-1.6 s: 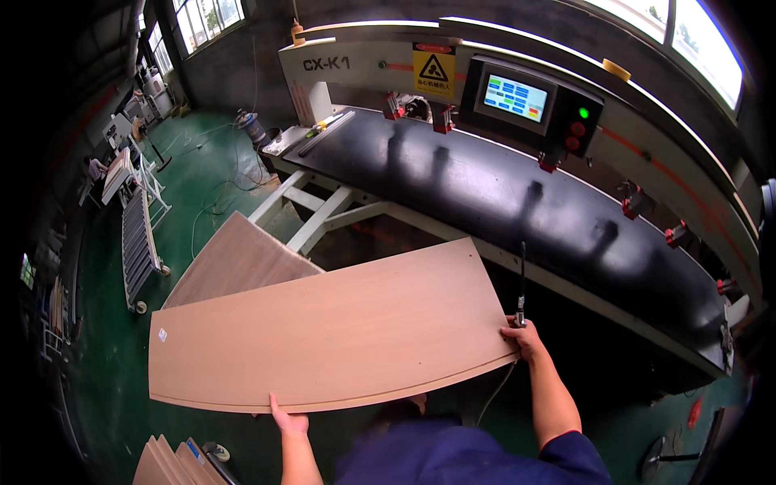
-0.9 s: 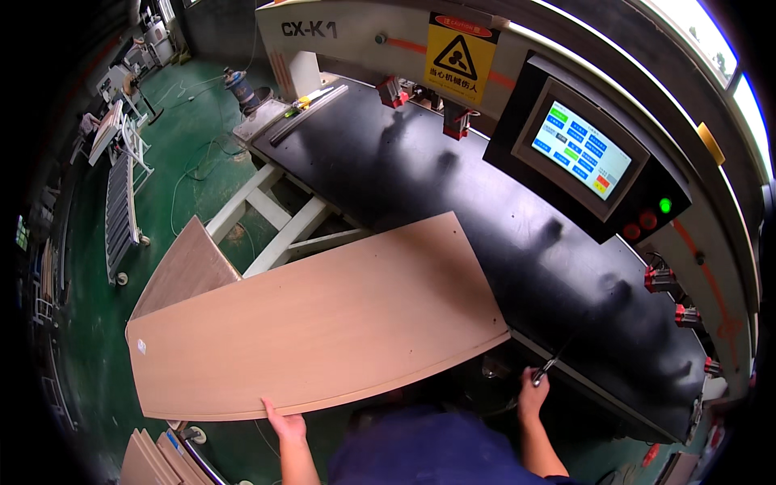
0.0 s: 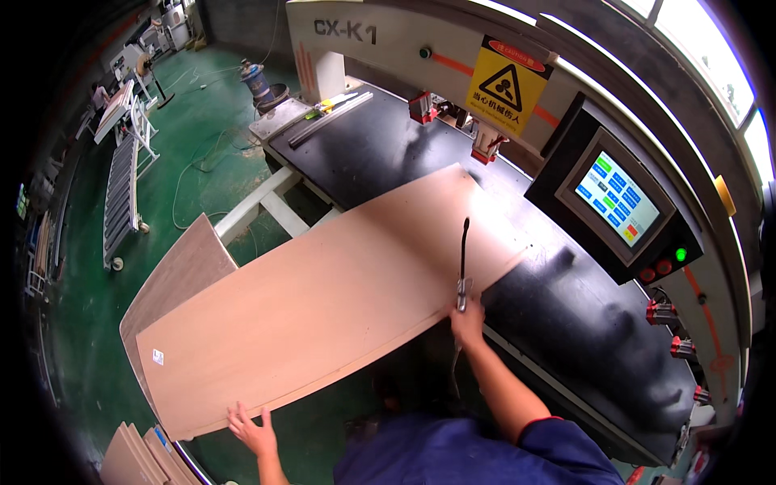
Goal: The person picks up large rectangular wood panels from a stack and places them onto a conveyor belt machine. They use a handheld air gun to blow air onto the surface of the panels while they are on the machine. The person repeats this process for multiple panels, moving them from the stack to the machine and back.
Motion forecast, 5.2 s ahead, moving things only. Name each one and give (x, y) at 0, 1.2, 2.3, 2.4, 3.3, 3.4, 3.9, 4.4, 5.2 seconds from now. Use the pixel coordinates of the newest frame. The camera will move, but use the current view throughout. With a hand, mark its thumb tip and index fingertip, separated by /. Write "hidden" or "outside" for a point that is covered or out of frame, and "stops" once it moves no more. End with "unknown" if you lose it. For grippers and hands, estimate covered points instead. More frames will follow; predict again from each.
long light wood panel with white label: (333, 306) (345, 236) (341, 244) (335, 247) (341, 238) (340, 240) (339, 241) (337, 247) (312, 250)
metal air blow gun with hose: (462, 289) (434, 220) (435, 210) (433, 209) (436, 218) (434, 218) (447, 238) (461, 270) (408, 104)
left hand: (265, 412)/(238, 403) (313, 368)/(281, 349) (310, 363)/(278, 345) unknown
right hand: (450, 305)/(459, 304) (433, 238)/(435, 225) (430, 226)/(429, 216) (430, 226)/(430, 214) (435, 232)/(437, 214) (434, 233)/(434, 215) (436, 247)/(444, 258) (447, 283)/(457, 298) (391, 114)/(397, 123)

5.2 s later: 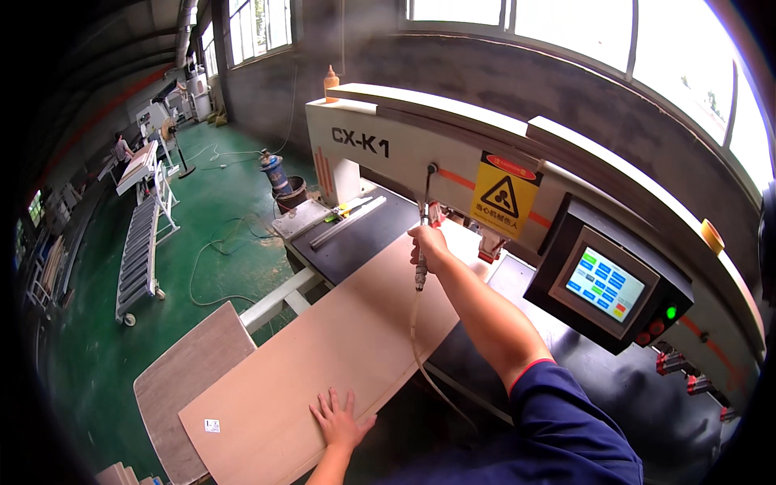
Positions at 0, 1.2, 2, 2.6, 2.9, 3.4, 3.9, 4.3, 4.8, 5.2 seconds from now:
long light wood panel with white label: (339, 346) (343, 348) (353, 354) (331, 372) (321, 379) (319, 378) (317, 378) (337, 369) stops
metal air blow gun with hose: (424, 221) (416, 296) (499, 388) (484, 424) (409, 475) outside outside (411, 479) (470, 431) (502, 415)
left hand: (374, 416)/(350, 390) (372, 417)/(348, 392) (373, 415)/(349, 390) (292, 423)/(269, 406) (246, 450)/(224, 442) unknown
right hand: (410, 230)/(415, 238) (402, 297)/(405, 309) (485, 393)/(485, 402) (479, 437)/(488, 447) outside outside outside outside (462, 450)/(474, 457) (487, 427)/(494, 438)

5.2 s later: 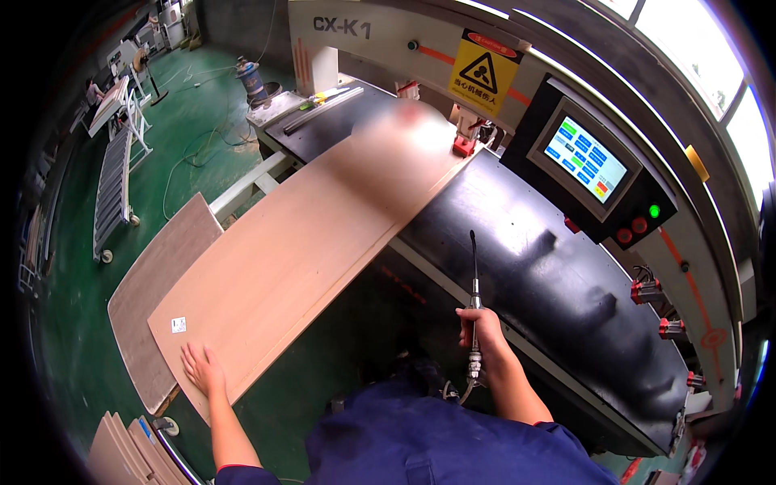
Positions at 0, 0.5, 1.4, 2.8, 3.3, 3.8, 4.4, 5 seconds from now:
long light wood panel with white label: (309, 255) (308, 254) (306, 252) hidden (307, 248) (310, 235) (309, 241) (288, 310)
metal air blow gun with hose: (475, 297) (471, 285) (471, 271) (445, 260) (482, 245) (479, 243) (483, 242) (510, 291)
right hand: (459, 310)/(466, 323) (453, 297)/(462, 309) (455, 278)/(461, 290) (429, 271)/(436, 285) (459, 252)/(465, 263) (467, 249)/(473, 262) (474, 246)/(479, 257) (492, 293)/(499, 297)

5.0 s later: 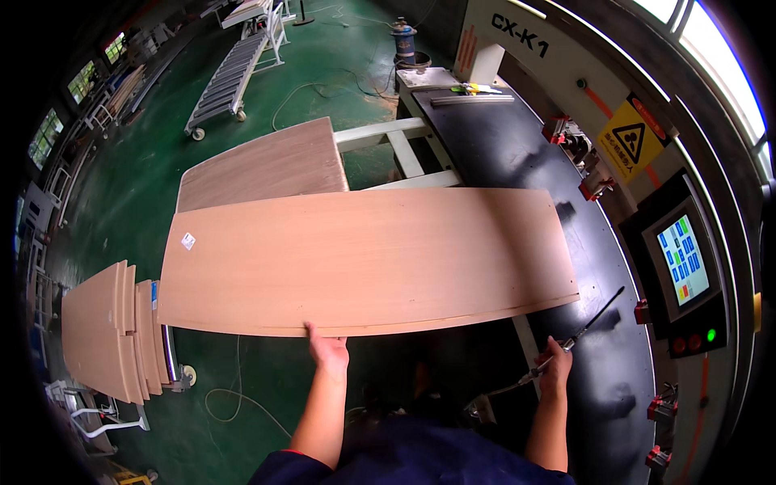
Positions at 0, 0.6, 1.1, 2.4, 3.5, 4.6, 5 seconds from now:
long light wood panel with white label: (370, 261) (336, 300) (331, 317) (249, 360) (347, 325) (414, 241) (430, 222)
metal air blow gun with hose: (566, 344) (563, 376) (521, 407) (333, 407) (366, 422) (377, 328) (377, 311)
left hand: (306, 321)/(317, 313) (257, 320)/(264, 315) (285, 347)/(303, 341) (202, 442)/(209, 451) (213, 365)/(207, 372) (218, 320)/(217, 325) (230, 293)/(219, 305)
right hand: (552, 338)/(555, 345) (545, 391)/(547, 386) (505, 428)/(505, 424) (323, 420)/(326, 413) (344, 429)/(356, 437) (364, 340)/(375, 344) (367, 324)/(381, 330)

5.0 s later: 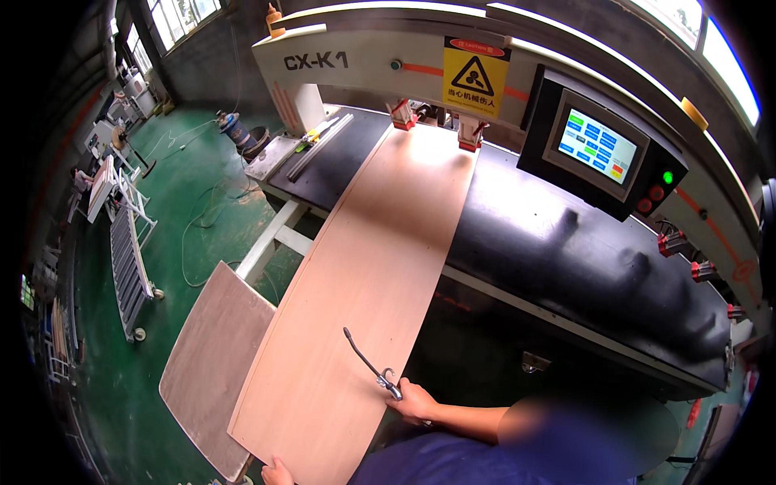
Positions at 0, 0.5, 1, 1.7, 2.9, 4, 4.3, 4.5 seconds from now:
long light wood panel with white label: (364, 285) (351, 277) (342, 272) (343, 278) (376, 239) (355, 242) (350, 248) (353, 252)
metal air blow gun with hose: (386, 383) (419, 303) (407, 285) (422, 287) (478, 195) (387, 122) (377, 123) (373, 128)
left hand: (274, 457)/(275, 470) (255, 437)/(250, 448) (241, 423)/(234, 433) (250, 432)/(247, 445) (388, 292)/(362, 267) (388, 292)/(362, 270) (389, 289)/(362, 268) (391, 286)/(363, 267)
right hand: (387, 400)/(402, 393) (403, 322)/(420, 322) (390, 306)/(401, 302) (403, 311)/(412, 305) (463, 202)/(467, 209) (372, 129)/(375, 139) (362, 124)/(364, 134) (356, 138)/(362, 148)

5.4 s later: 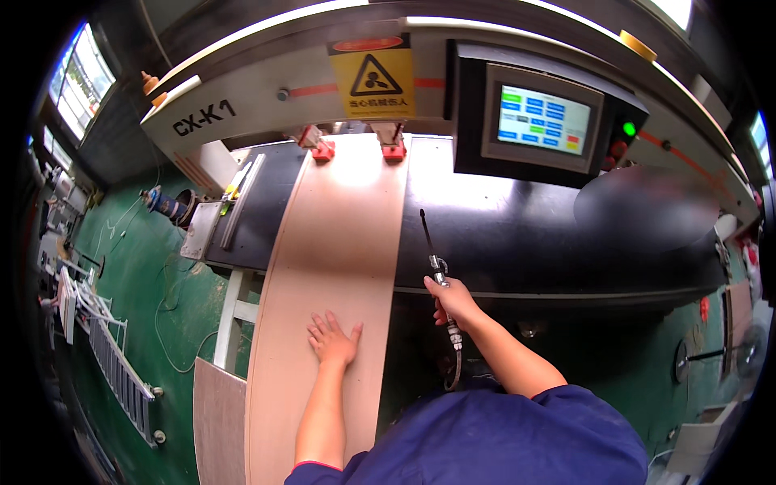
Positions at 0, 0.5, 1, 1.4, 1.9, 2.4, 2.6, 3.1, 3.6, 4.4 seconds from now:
long light wood panel with white label: (330, 297) (330, 297) (326, 295) (324, 296) (321, 283) (350, 209) (347, 196) (334, 270) (322, 356) (321, 358)
metal air blow gun with hose: (438, 270) (472, 289) (539, 262) (492, 342) (486, 354) (485, 393) (485, 407) (483, 440) (506, 447) (525, 449)
left hand: (359, 325)/(325, 313) (357, 325)/(321, 313) (348, 329)/(318, 316) (348, 330)/(321, 316) (337, 330)/(315, 318) (326, 323)/(312, 308) (325, 315)/(313, 300) (341, 333)/(324, 320) (364, 396)/(348, 380) (366, 393)/(347, 377)
right hand: (425, 280)/(435, 297) (462, 297)/(473, 313) (529, 274)/(540, 288) (505, 357)/(512, 357) (502, 373)/(499, 369) (473, 370)/(478, 369) (477, 372)/(476, 372) (493, 456)/(489, 451) (503, 464)/(511, 462) (514, 459)/(525, 461)

